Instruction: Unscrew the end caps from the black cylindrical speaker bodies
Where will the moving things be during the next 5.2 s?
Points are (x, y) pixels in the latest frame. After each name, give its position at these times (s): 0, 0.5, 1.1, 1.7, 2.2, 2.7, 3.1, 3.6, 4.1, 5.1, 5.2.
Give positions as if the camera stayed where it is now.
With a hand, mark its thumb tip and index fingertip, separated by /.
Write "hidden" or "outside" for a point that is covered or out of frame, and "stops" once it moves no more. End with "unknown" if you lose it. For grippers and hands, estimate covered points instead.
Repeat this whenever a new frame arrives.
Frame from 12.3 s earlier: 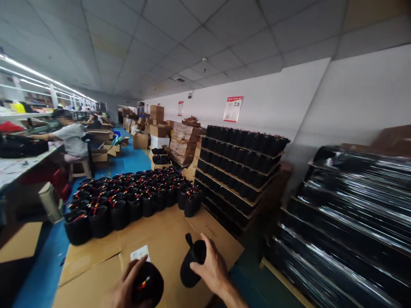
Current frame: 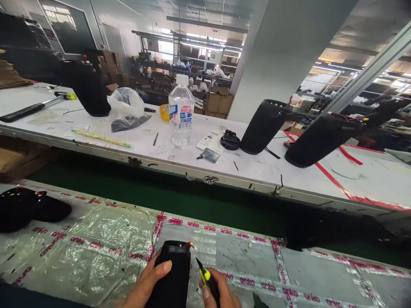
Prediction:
black cylindrical speaker body: (171, 275) (183, 303) (175, 304) outside (171, 288) (181, 277) (184, 273) (185, 273) (186, 272) (179, 273) (180, 270)
yellow and black utility knife: hidden hidden (223, 272) (207, 302) (201, 282) (198, 287) (195, 282) (195, 282) (195, 278) (210, 288) (213, 284)
left hand: (168, 258)/(175, 250) (184, 291)/(185, 260) (186, 283)/(196, 266) (184, 298)/(184, 258) (189, 277)/(187, 257) (190, 277)/(186, 251) (188, 277)/(187, 253) (188, 279)/(186, 254) (189, 279)/(186, 253) (190, 268)/(186, 248) (193, 264)/(188, 244)

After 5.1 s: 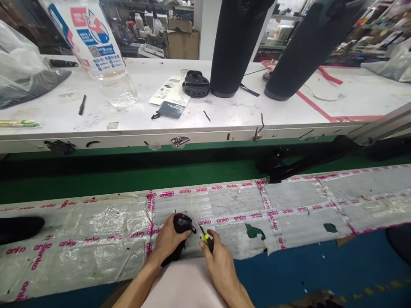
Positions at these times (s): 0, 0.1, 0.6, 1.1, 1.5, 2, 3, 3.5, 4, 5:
black cylindrical speaker body: (178, 237) (178, 236) (184, 253) (187, 255) (183, 250) (185, 248) (182, 235) (183, 232) (185, 231) (188, 229)
yellow and black utility knife: (207, 239) (209, 236) (205, 244) (207, 247) (208, 249) (204, 255) (196, 232) stops
left hand: (187, 230)/(180, 215) (188, 227)/(180, 212) (174, 213)/(174, 209) (174, 236)/(189, 226) (188, 248)/(173, 218) (190, 252)/(171, 215) (189, 230)/(178, 212) (189, 232)/(181, 212) stops
right hand: (206, 241)/(207, 232) (204, 239)/(205, 235) (193, 251)/(193, 229) (209, 258)/(190, 244) (199, 251)/(196, 248) (198, 247)/(195, 246) (198, 236)/(198, 236) (198, 235)/(199, 234) stops

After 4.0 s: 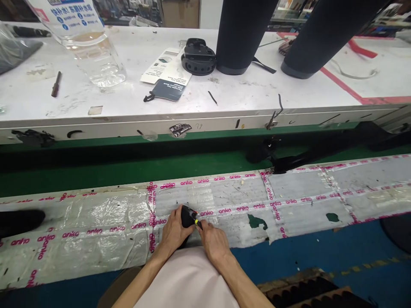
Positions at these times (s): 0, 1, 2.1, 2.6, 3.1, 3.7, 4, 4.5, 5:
black cylindrical speaker body: (186, 223) (189, 222) (179, 227) (171, 216) (147, 201) (147, 195) stops
black cylindrical speaker body: (259, 150) (259, 150) (259, 150) (259, 150) (264, 157) (214, 274) hidden hidden (180, 248)
yellow and black utility knife: (198, 223) (198, 223) (194, 218) (217, 203) (246, 149) (243, 206) (233, 231) (226, 236) (209, 222)
left hand: (191, 224)/(182, 205) (191, 223)/(183, 205) (189, 222)/(184, 207) (180, 209)/(167, 191) (153, 199)/(135, 190) (196, 216)/(196, 195) (211, 245)/(217, 215) (200, 245)/(203, 217) (193, 220)/(194, 213)
right hand: (200, 228)/(201, 227) (202, 228)/(203, 228) (195, 223)/(197, 221) (214, 204)/(215, 207) (247, 151)/(246, 147) (231, 208)/(232, 210) (221, 239)/(217, 228) (213, 247)/(211, 236) (214, 229)/(208, 222)

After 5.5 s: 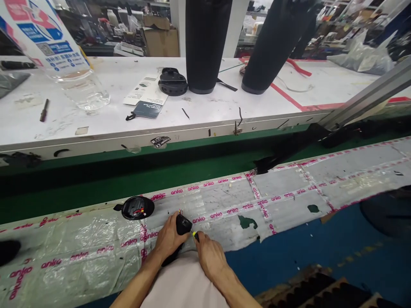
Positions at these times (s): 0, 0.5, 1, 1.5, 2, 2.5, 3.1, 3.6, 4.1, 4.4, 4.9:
black cylindrical speaker body: (177, 236) (179, 235) (180, 233) (181, 231) (182, 230) (182, 227) (178, 234) (180, 236) (178, 234) (180, 232) (182, 228)
right hand: (199, 241)/(198, 237) (197, 239)/(196, 239) (197, 239)/(196, 238) (197, 239)/(196, 239) (199, 240)/(198, 239) (199, 235)/(197, 235) (194, 235)/(195, 234) stops

